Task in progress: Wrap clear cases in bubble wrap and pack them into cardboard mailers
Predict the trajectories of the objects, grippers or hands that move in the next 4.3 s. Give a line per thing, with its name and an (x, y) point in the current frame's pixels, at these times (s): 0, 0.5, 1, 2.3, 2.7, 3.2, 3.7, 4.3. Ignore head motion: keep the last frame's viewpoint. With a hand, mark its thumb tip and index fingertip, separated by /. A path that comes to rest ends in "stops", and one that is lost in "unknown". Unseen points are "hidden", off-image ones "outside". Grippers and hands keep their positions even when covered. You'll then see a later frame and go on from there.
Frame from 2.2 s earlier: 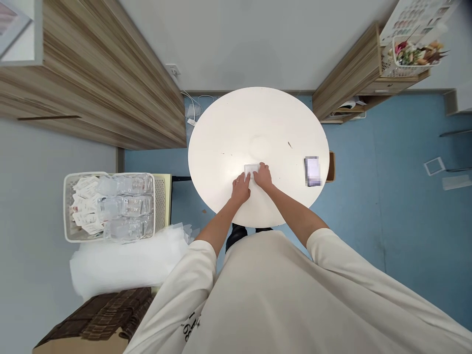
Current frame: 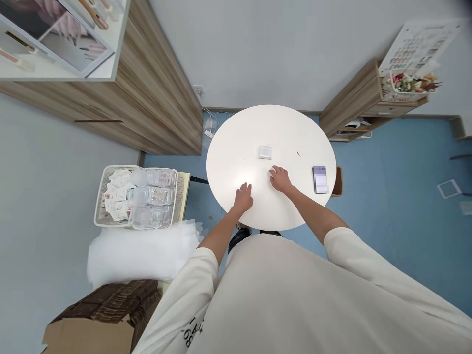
brown cardboard mailer: (86, 337) (86, 337) (86, 337) (96, 330) (95, 330) (71, 349) (64, 331) (219, 228)
left hand: (249, 198)/(251, 185) (245, 210)/(245, 198) (245, 242)/(242, 229) outside/(127, 349) outside/(124, 352) outside outside (219, 280)/(219, 260)
right hand: (272, 177)/(269, 172) (265, 204)/(260, 199) (264, 229)/(257, 225) (127, 346)/(128, 339) (125, 339)/(132, 331) outside outside (245, 253)/(230, 242)

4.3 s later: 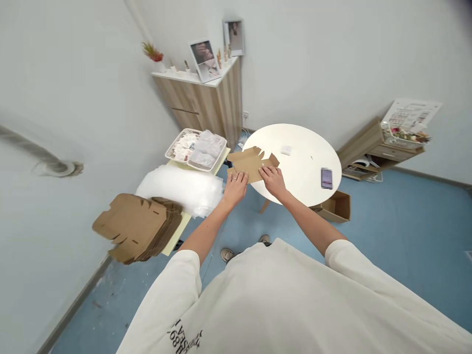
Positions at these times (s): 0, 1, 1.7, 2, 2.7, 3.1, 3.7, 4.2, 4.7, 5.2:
brown cardboard mailer: (251, 164) (283, 172) (281, 175) (282, 174) (282, 171) (281, 172) stops
left hand: (245, 185)/(249, 172) (272, 184)/(275, 177) (271, 190)/(272, 182) (272, 183)/(271, 183) (273, 183)/(271, 183) (273, 183)/(272, 183) (273, 183)/(272, 183) (273, 183)/(272, 183) (264, 181)/(267, 174) (265, 179)/(261, 170)
right hand: (266, 178)/(258, 169) (289, 189)/(286, 184) (285, 194)/(285, 191) (288, 188)/(286, 190) (288, 179)/(286, 180) (287, 168)/(287, 164) (285, 170)/(287, 167) (279, 184)/(282, 172) (280, 187)/(283, 172) (279, 188)/(283, 172)

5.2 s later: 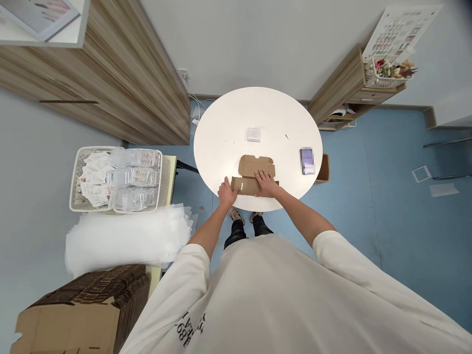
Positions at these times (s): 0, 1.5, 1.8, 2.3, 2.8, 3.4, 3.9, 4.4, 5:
left hand: (236, 189)/(227, 177) (244, 189)/(241, 190) (242, 190)/(241, 193) (245, 191)/(244, 183) (246, 196)/(249, 177) (247, 194)/(248, 175) (244, 195)/(248, 176) stops
right hand: (255, 196)/(256, 172) (254, 200)/(256, 174) (254, 199)/(255, 174) (255, 199)/(255, 174) (256, 196)/(257, 175) (275, 189)/(276, 173) (271, 187)/(269, 176) (268, 187)/(270, 172) (266, 186)/(267, 187)

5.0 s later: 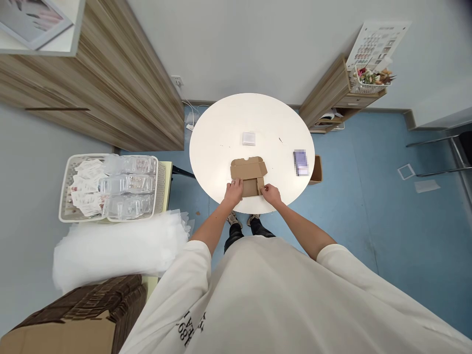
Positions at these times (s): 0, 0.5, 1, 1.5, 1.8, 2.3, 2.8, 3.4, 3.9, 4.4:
small bubble-wrapped clear case: (249, 139) (249, 139) (249, 139) (249, 139) (249, 139) (248, 136) (248, 134) (251, 173) (252, 173) (264, 165)
left hand: (240, 199)/(244, 179) (241, 199)/(245, 179) (242, 199)/(244, 179) (241, 195)/(245, 176) (242, 191)/(246, 171) (243, 191)/(246, 170) (242, 191)/(245, 171) (243, 191)/(245, 172) (244, 191)/(245, 172) (242, 179)/(236, 169)
right hand: (262, 188)/(264, 189) (265, 186)/(265, 189) (263, 186)/(264, 190) (271, 173)/(270, 174) (263, 149)/(264, 146) (249, 141)/(251, 134) (252, 141)/(251, 135) (258, 179)/(255, 173) (256, 181)/(255, 177) (272, 168)/(272, 166)

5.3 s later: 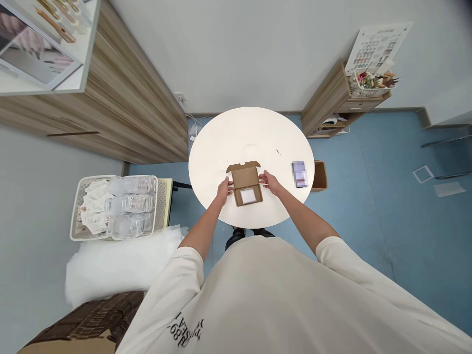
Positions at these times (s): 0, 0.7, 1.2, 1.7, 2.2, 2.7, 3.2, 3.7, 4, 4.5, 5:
left hand: (227, 176)/(232, 183) (227, 172)/(237, 176) (236, 194)/(237, 188) (236, 198)/(238, 191) (238, 186)/(237, 181) (239, 188)/(239, 179) (238, 188)/(240, 183) (236, 187)/(240, 181) (234, 186)/(239, 179) (236, 185)/(239, 177) (238, 192)/(237, 177)
right hand: (265, 170)/(259, 177) (266, 167)/(257, 172) (259, 190)/(257, 186) (261, 198)/(257, 189) (260, 190)/(259, 181) (262, 186)/(261, 177) (262, 185)/(261, 180) (263, 183)/(261, 180) (263, 183)/(261, 179) (262, 182)/(261, 175) (259, 186)/(261, 175)

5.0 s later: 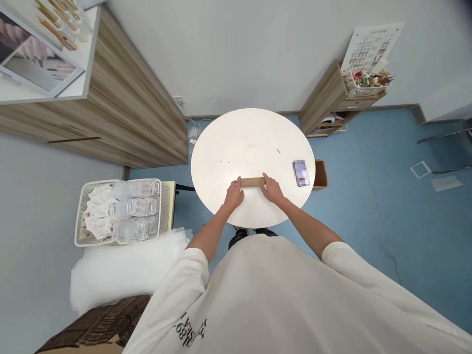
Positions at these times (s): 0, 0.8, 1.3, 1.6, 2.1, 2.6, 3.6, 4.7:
brown cardboard mailer: (252, 181) (251, 191) (267, 184) (302, 175) (348, 165) (338, 171) hidden hidden
left hand: (242, 192)/(240, 177) (243, 205)/(241, 192) (258, 197)/(257, 182) (292, 189)/(291, 173) (337, 179)/(336, 165) (323, 180)/(323, 168) (240, 194)/(234, 182) (172, 221)/(168, 210)
right hand: (262, 186)/(263, 175) (262, 201)/(265, 189) (277, 197)/(280, 185) (313, 188)/(318, 177) (356, 182)/(359, 178) (339, 182)/(336, 178) (258, 187)/(254, 184) (188, 205)/(184, 203)

